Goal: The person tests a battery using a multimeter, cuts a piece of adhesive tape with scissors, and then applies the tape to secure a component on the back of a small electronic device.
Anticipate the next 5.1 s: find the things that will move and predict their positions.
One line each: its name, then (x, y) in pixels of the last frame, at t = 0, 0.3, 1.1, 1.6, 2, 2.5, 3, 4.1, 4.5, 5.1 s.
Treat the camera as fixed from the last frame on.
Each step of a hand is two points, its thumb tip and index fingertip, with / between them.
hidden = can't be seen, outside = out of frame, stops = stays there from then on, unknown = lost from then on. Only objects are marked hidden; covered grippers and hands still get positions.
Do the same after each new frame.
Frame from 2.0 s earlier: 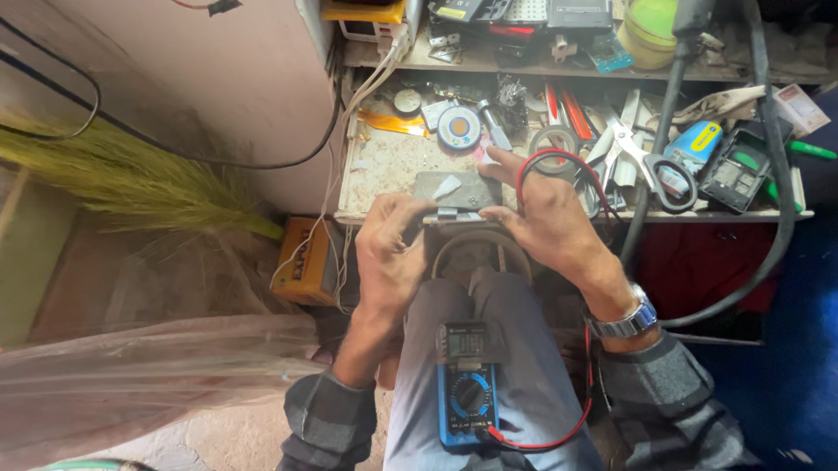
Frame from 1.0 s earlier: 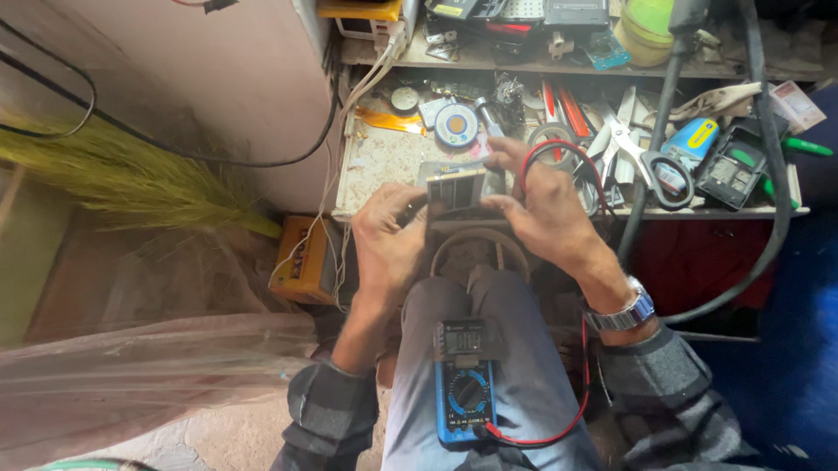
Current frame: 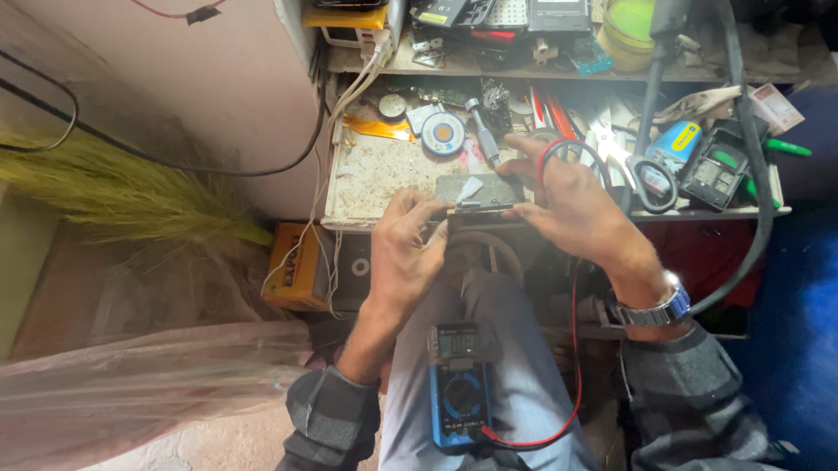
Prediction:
flat phone battery with taped attachment: (478, 211) (473, 217) (444, 365) (462, 395) (476, 378) (502, 354) (447, 287) (460, 319) stops
blue digital multimeter: (460, 387) (460, 387) (460, 387) (460, 387) (460, 387) (460, 387) (460, 387) (468, 407) stops
red test probe with lead: (543, 170) (551, 175) (575, 442) (576, 424) (573, 359) (548, 351) (515, 302) (524, 347) (566, 342) (541, 346)
black test probe with lead: hidden hidden hidden (585, 405) (562, 358) hidden hidden hidden hidden (498, 355)
left hand: (448, 224)/(450, 204) (442, 231)/(455, 209) (445, 378)/(443, 351) (478, 401)/(485, 387) (489, 387)/(484, 376) (500, 378)/(473, 328) (435, 291)/(432, 295) (447, 327)/(449, 314) (424, 326)/(416, 309) (497, 388)/(496, 364)
right hand: (509, 213)/(511, 138) (513, 221)/(515, 141) (557, 392)/(531, 386) (570, 411)/(545, 415) (562, 349)/(545, 362) (513, 364)/(510, 352) (482, 314)/(488, 292) (505, 349)/(506, 339) (543, 345)/(534, 341) (532, 345)/(496, 344)

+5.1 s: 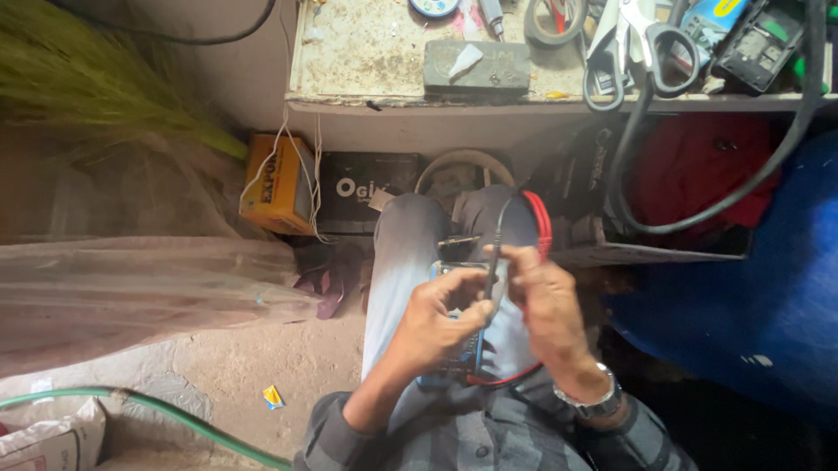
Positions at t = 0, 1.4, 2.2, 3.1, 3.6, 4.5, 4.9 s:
red test probe with lead: (540, 262) (426, 263) (408, 234) (416, 239) stops
black test probe with lead: (492, 272) (520, 272) (505, 236) (497, 238) stops
left hand: (490, 306)/(489, 282) (441, 277)/(437, 262) (433, 241)/(427, 231) (441, 246)/(434, 235) stops
right hand: (529, 259)/(491, 262) (521, 290)/(529, 265) (486, 233)/(494, 233) (479, 234)/(490, 233) stops

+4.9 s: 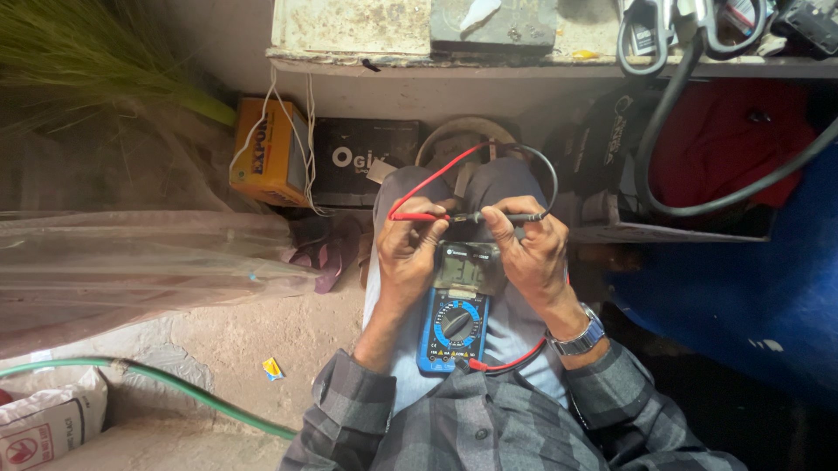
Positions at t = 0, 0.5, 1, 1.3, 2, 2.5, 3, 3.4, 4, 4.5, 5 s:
blue digital multimeter: (457, 310) (457, 310) (457, 310) (457, 310) (457, 310) (457, 310) (457, 310) (457, 310) (457, 310) (471, 292) (476, 325)
red test probe with lead: (419, 216) (421, 208) (423, 207) (423, 207) (425, 205) (425, 205) (423, 209) (425, 209) (447, 207) (638, 390) (582, 341)
black test probe with lead: (507, 217) (521, 222) (516, 222) (511, 227) (497, 226) (497, 226) (504, 224) (503, 224) (573, 236) (653, 325) hidden
left hand: (443, 223)/(439, 211) (446, 219)/(440, 208) (446, 218)/(442, 207) (446, 218)/(444, 207) (448, 217)/(444, 205) (449, 217)/(445, 204) (445, 220)/(442, 208) (446, 219)/(444, 207) (457, 249)/(457, 230) (486, 336)/(476, 297) (471, 320)/(444, 293)
right hand: (486, 213)/(497, 211) (503, 209)/(514, 214) (494, 211)/(505, 214) (486, 217)/(499, 218) (472, 220)/(486, 220) (472, 220)/(487, 220) (480, 219)/(494, 215) (476, 215)/(490, 214) (538, 222)/(528, 232) (656, 342)/(607, 353) (600, 301)/(636, 272)

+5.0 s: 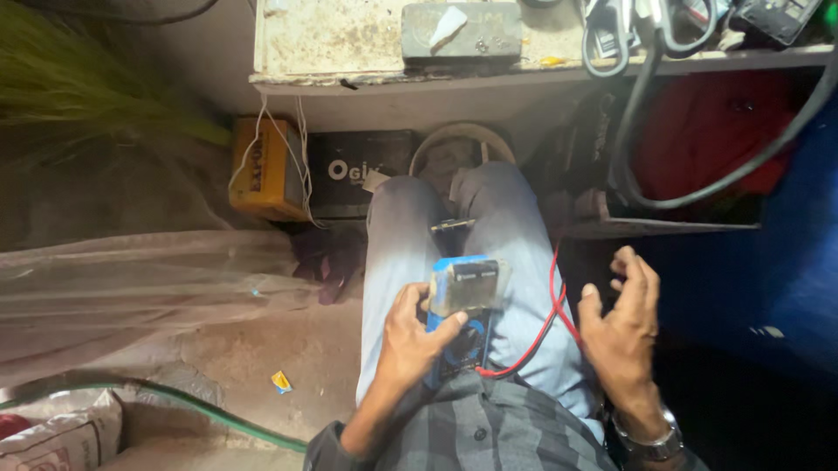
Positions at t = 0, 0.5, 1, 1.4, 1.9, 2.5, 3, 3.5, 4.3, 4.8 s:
flat phone battery with taped attachment: (453, 226) (453, 226) (453, 226) (453, 226) (446, 221) (458, 244) (445, 261) (427, 273) (429, 267) (390, 262)
blue digital multimeter: (463, 317) (491, 287) (527, 290) (679, 322) (681, 178) (665, 143) stops
left hand: (461, 313)/(434, 290) (486, 302)/(460, 271) (509, 297)/(489, 267) (443, 260)/(414, 212) (432, 233)/(428, 199) (429, 262)/(440, 248) (434, 302)/(441, 278) (431, 310)/(434, 298) (416, 289)/(423, 277) (383, 279)/(374, 264)
right hand: (586, 287)/(617, 255) (504, 321)/(525, 308) (532, 329)/(569, 272) (696, 340)/(681, 304) (691, 182)/(688, 184) (600, 273)/(588, 260) (478, 269)/(464, 254) (457, 300)/(435, 281) (457, 283)/(461, 261) (548, 89)/(550, 70)

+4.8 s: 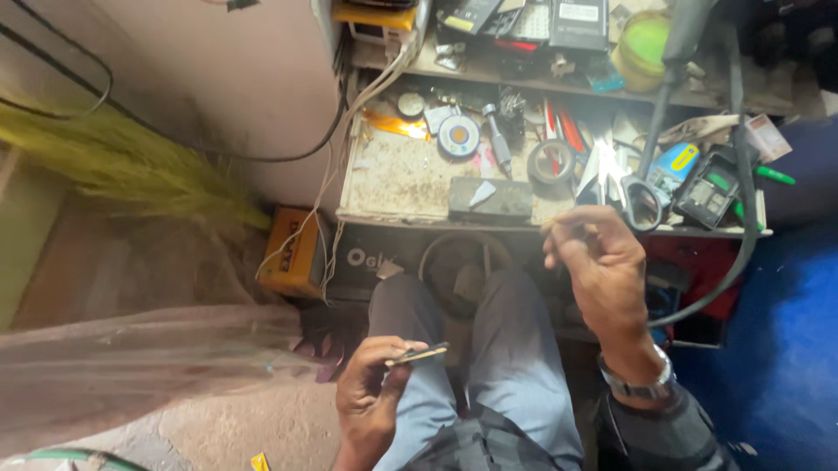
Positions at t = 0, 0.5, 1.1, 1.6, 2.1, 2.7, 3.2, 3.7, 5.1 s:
flat phone battery with taped attachment: (416, 355) (396, 341) (369, 345) (376, 327) (390, 311) (402, 308) stops
gray rectangular stone block: (490, 199) (498, 190) (462, 133) (442, 159) (427, 157) stops
left hand: (407, 367)/(402, 353) (388, 357)/(381, 343) (360, 364)/(350, 349) (373, 349)/(362, 334) (391, 323)/(382, 309) (404, 323)/(387, 306) (408, 317)/(383, 272) (422, 323)/(407, 282) (423, 329)/(403, 285)
right hand: (558, 235)/(561, 223) (517, 224)/(518, 165) (484, 166)/(485, 100) (469, 176)/(474, 134) (530, 187)/(525, 177) (491, 209)/(492, 195) (490, 217)/(496, 207) (458, 306)/(432, 290) (450, 324)/(426, 305)

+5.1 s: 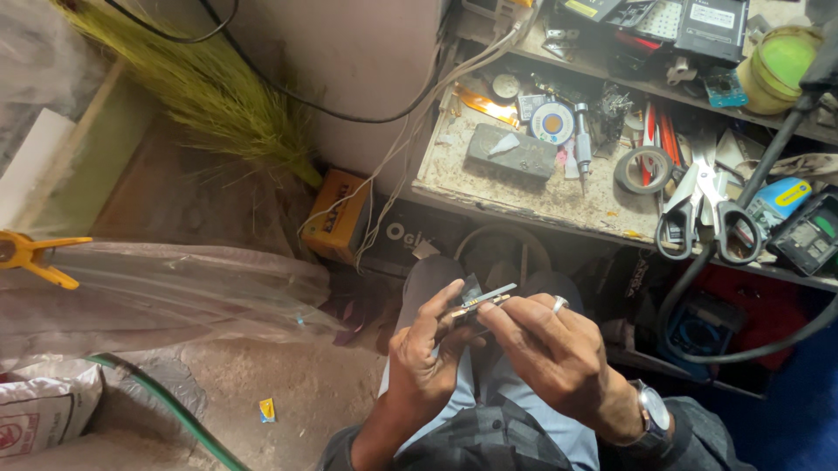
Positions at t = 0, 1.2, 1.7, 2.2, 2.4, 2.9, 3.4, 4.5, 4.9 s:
flat phone battery with taped attachment: (474, 307) (477, 315) (481, 303) (486, 298) (485, 298) (485, 298) (538, 233) (580, 190) (584, 190)
left hand: (469, 328)/(458, 280) (472, 329)/(457, 281) (478, 327)/(459, 277) (476, 328)/(457, 276) (477, 329)/(457, 276) (471, 327)/(455, 275) (511, 262)/(507, 206) (550, 201)/(567, 153) (549, 204)/(569, 151)
right hand: (503, 329)/(488, 305) (516, 337)/(520, 324) (483, 322)/(486, 315) (474, 323)/(470, 308) (477, 321)/(470, 311) (475, 322)/(471, 312) (536, 253)/(535, 239) (584, 205)/(590, 178) (595, 200)/(594, 182)

